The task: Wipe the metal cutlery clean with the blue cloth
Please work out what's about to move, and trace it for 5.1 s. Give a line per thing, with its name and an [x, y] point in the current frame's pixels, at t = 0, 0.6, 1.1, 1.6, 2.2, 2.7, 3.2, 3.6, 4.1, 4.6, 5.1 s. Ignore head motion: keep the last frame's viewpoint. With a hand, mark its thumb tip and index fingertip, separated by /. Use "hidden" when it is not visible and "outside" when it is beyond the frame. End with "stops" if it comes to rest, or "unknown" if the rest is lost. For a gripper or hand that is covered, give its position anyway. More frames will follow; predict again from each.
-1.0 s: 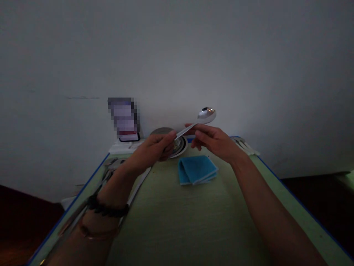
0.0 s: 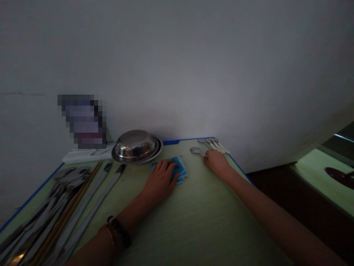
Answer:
blue cloth: [174, 170] [174, 170] [174, 170] [174, 170] [174, 170] [174, 170] [174, 170] [171, 174] [150, 178] stops
round metal spoon: [202, 155] [202, 150] [205, 150] [207, 149] [206, 147] [207, 149] [208, 151] stops
left hand: [179, 174]/[179, 167] [179, 174]/[179, 168] [179, 174]/[179, 168] [179, 175]/[179, 168] [179, 175]/[179, 168] [178, 176]/[178, 169] [179, 175]/[179, 168] [159, 181]/[163, 174] [60, 194]/[52, 190] [57, 204]/[45, 215] [68, 182]/[74, 190]
right hand: [207, 157]/[208, 159] [205, 152]/[206, 154] [208, 152]/[209, 153] [208, 151]/[209, 148] [206, 154]/[206, 147] [204, 146]/[201, 139] [203, 146]/[201, 139] [181, 166]/[177, 158] [150, 191]/[151, 175] [154, 187]/[152, 174] [154, 187]/[153, 174]

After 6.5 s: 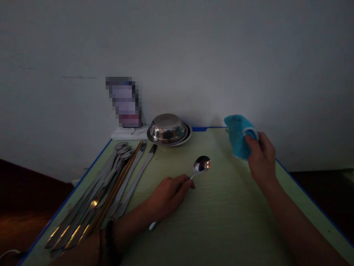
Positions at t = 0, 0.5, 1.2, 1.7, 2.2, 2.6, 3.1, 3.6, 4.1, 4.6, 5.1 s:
blue cloth: [241, 136] [204, 177] [201, 160] [208, 156] [204, 161] [212, 151] [203, 155] [213, 149] [206, 155] [201, 157] [192, 163]
long-handled metal spoon: [184, 185] [189, 186] [190, 184] [194, 184] [191, 182] [197, 183] [194, 173] [195, 175] [194, 175] [195, 175] [194, 168]
left hand: [191, 182]/[194, 189] [192, 187]/[190, 194] [191, 185]/[190, 192] [193, 188]/[193, 191] [192, 186]/[192, 191] [194, 189]/[187, 202] [188, 178]/[185, 190] [191, 185]/[186, 196] [192, 185]/[187, 193] [194, 189]/[188, 198] [188, 179]/[186, 191]
right hand: [247, 137]/[244, 143] [199, 167]/[204, 153] [213, 150]/[206, 153] [215, 146]/[211, 146] [213, 150]/[207, 152] [222, 144]/[216, 145] [212, 148]/[206, 150] [221, 141]/[216, 142] [213, 146]/[208, 146] [210, 149]/[204, 150] [200, 157]/[194, 157]

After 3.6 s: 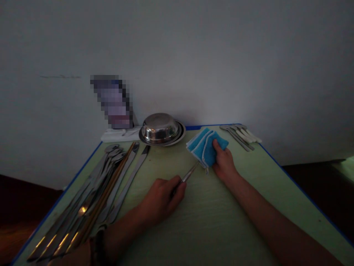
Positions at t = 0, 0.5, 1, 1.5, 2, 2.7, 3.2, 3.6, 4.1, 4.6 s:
blue cloth: [206, 148] [199, 154] [195, 156] [185, 163] [206, 147] [207, 147] [199, 155] [206, 147] [208, 148] [200, 154]
long-handled metal spoon: [188, 175] [188, 175] [188, 175] [188, 168] [191, 177] [191, 173] [188, 174] [191, 172] [193, 174] [188, 174]
left hand: [184, 186]/[180, 197] [186, 185]/[181, 194] [187, 189]/[181, 199] [181, 180]/[179, 192] [185, 193]/[174, 208] [187, 187]/[182, 202] stops
right hand: [213, 140]/[209, 141] [205, 145]/[202, 146] [202, 148]/[197, 150] [193, 156]/[187, 157] [213, 142]/[210, 141] [213, 141]/[211, 139] [204, 147]/[202, 146] [214, 142]/[209, 142] [213, 140]/[210, 140] [205, 146]/[203, 144]

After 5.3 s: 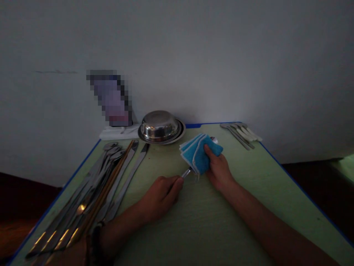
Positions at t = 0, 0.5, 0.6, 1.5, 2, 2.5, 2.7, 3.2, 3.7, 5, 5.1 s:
blue cloth: [200, 154] [205, 151] [202, 154] [217, 143] [194, 155] [188, 161] [204, 150] [207, 149] [190, 159] [214, 144] [211, 148]
long-handled metal spoon: [188, 171] [190, 172] [189, 173] [195, 170] [193, 163] [191, 164] [192, 169] [192, 167] [188, 167] [193, 172] [191, 172]
left hand: [184, 180]/[177, 198] [184, 181]/[176, 201] [184, 181]/[177, 201] [185, 185]/[183, 200] [183, 179]/[183, 191] [182, 179]/[174, 194] [183, 183]/[175, 199] [185, 181]/[179, 198] [184, 179]/[179, 194] [185, 191]/[174, 205] [184, 188]/[177, 201]
right hand: [206, 144]/[203, 144] [211, 144]/[207, 144] [208, 146]/[204, 147] [223, 139]/[221, 137] [202, 149]/[197, 146] [198, 151]/[192, 150] [210, 142]/[206, 142] [211, 143]/[208, 142] [199, 149]/[195, 148] [216, 139]/[216, 137] [212, 142]/[214, 138]

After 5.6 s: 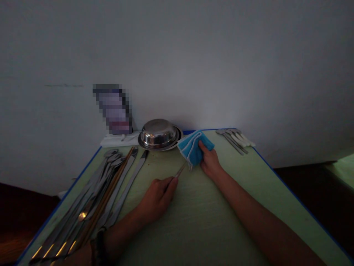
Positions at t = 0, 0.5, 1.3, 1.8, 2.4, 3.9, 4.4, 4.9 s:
blue cloth: [195, 149] [188, 154] [189, 152] [194, 147] [187, 154] [189, 161] [212, 181] [214, 178]
long-handled metal spoon: [182, 169] [179, 173] [178, 169] [181, 170] [178, 173] [188, 151] [184, 174] [190, 168]
left hand: [179, 180]/[173, 197] [179, 183]/[173, 198] [175, 176]/[170, 194] [176, 180]/[169, 198] [176, 179]/[170, 197] [168, 175]/[168, 184] [164, 171]/[170, 180] [166, 169]/[170, 177]
right hand: [200, 142]/[198, 140] [193, 146]/[191, 142] [193, 145]/[191, 143] [200, 140]/[196, 139] [192, 147]/[192, 142] [186, 150]/[183, 152] [200, 169]/[201, 171] unknown

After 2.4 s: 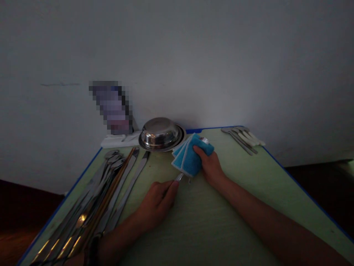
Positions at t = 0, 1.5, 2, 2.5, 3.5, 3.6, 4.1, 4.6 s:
blue cloth: [191, 155] [193, 164] [220, 188] [222, 184] [225, 177] [224, 179] [202, 188] [194, 147]
long-handled metal spoon: [181, 176] [192, 153] [188, 178] [194, 171] [200, 166] [198, 168] [193, 171] [188, 173]
left hand: [179, 183]/[173, 204] [170, 179]/[170, 189] [166, 175]/[172, 184] [168, 172]/[172, 181] [168, 178]/[169, 165] [168, 178]/[169, 163] [173, 183]/[181, 171] [182, 191]/[188, 196]
right hand: [196, 147]/[195, 142] [190, 152]/[186, 154] [206, 174]/[206, 175] unknown

